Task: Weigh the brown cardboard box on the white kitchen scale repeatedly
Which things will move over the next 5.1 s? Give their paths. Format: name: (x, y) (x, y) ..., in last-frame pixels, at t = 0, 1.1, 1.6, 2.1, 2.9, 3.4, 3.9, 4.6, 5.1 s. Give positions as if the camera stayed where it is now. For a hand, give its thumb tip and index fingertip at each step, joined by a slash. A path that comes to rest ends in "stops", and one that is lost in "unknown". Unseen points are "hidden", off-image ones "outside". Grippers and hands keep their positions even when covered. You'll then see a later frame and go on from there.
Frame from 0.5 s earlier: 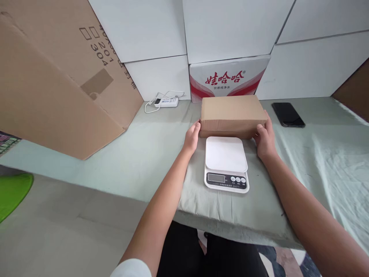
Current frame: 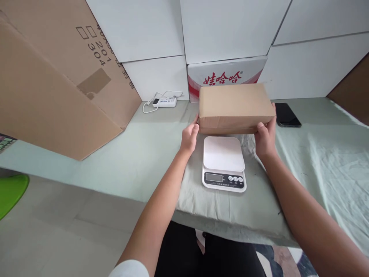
small brown cardboard box: (235, 109) (240, 136) (240, 136) (245, 129) (229, 116) (229, 117) (230, 116) (240, 129) (238, 135)
left hand: (197, 122)/(203, 116) (186, 152)/(195, 137) (188, 151)/(199, 139) (185, 150)/(198, 134) (196, 120)/(204, 119) (182, 118)/(185, 115) (196, 121)/(204, 120) (188, 150)/(197, 134) (189, 153)/(196, 136)
right hand: (256, 126)/(267, 105) (272, 162)/(293, 133) unknown

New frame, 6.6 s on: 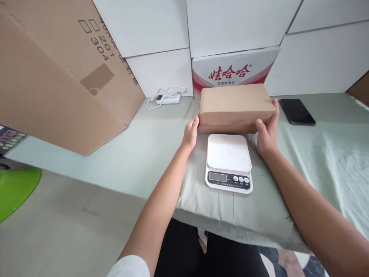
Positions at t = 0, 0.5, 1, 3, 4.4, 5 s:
small brown cardboard box: (235, 109) (234, 113) (234, 112) (261, 87) (235, 112) (251, 128)
left hand: (196, 114)/(206, 114) (184, 112)/(187, 109) (198, 117)/(207, 118) (188, 116)/(204, 107) (200, 117)/(208, 117) (197, 151)/(207, 133)

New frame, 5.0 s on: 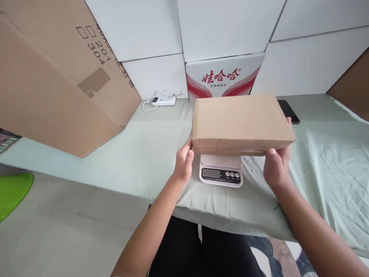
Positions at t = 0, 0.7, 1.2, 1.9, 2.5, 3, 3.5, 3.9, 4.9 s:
small brown cardboard box: (240, 125) (236, 131) (237, 129) (226, 110) (226, 113) (226, 113) (226, 113) (233, 110) (240, 129)
left hand: (190, 148)/(200, 132) (159, 142)/(170, 130) (185, 143)/(197, 134) (190, 116)/(198, 112) (187, 116)/(192, 113) (173, 115)/(180, 110) (187, 116)/(200, 117) (180, 128)/(194, 121) (186, 141)/(199, 129)
right hand: (262, 151)/(282, 118) (283, 150)/(298, 123) (265, 152)/(271, 130) (245, 122)/(255, 104) unknown

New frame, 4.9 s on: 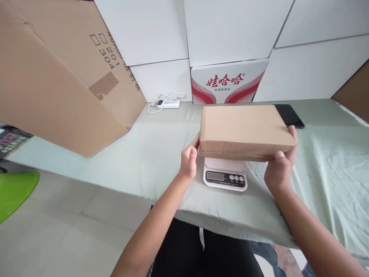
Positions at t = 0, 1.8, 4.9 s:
small brown cardboard box: (245, 133) (231, 117) (231, 117)
left hand: (192, 144)/(204, 132) (196, 120)/(206, 120) (187, 117)/(194, 115)
right hand: (273, 150)/(292, 124) (248, 129)/(261, 110) (267, 121)/(270, 114)

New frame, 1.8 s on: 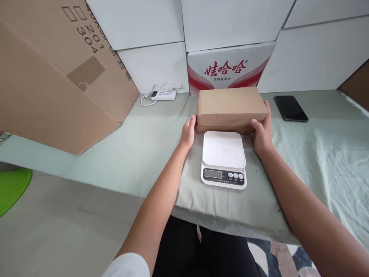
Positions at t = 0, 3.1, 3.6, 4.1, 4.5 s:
small brown cardboard box: (231, 110) (231, 109) (230, 109) (234, 102) (249, 130)
left hand: (192, 113)/(203, 114) (183, 110)/(191, 108) (193, 114)/(202, 113) (194, 114)/(203, 111) (192, 154)/(201, 133)
right hand: (249, 123)/(263, 102) (270, 114)/(273, 106) (257, 118)/(262, 103) (260, 124)/(276, 97) (273, 163)/(301, 132)

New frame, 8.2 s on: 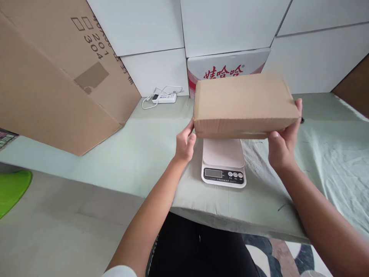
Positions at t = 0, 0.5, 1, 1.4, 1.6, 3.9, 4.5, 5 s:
small brown cardboard box: (244, 105) (242, 132) (243, 131) (246, 108) (234, 105) (241, 116) (242, 131) (241, 131)
left hand: (194, 131)/(201, 115) (194, 154)/(201, 134) (188, 151)/(195, 132) (186, 127)/(199, 117) (194, 113)/(203, 111) (185, 138)/(200, 125) (187, 149)/(201, 136) (187, 149)/(201, 135)
right hand: (268, 140)/(294, 100) (263, 163)/(291, 128) (275, 159)/(293, 127) (271, 147)/(298, 99) (252, 121)/(270, 92) (252, 152)/(289, 112) (259, 160)/(288, 128) unknown

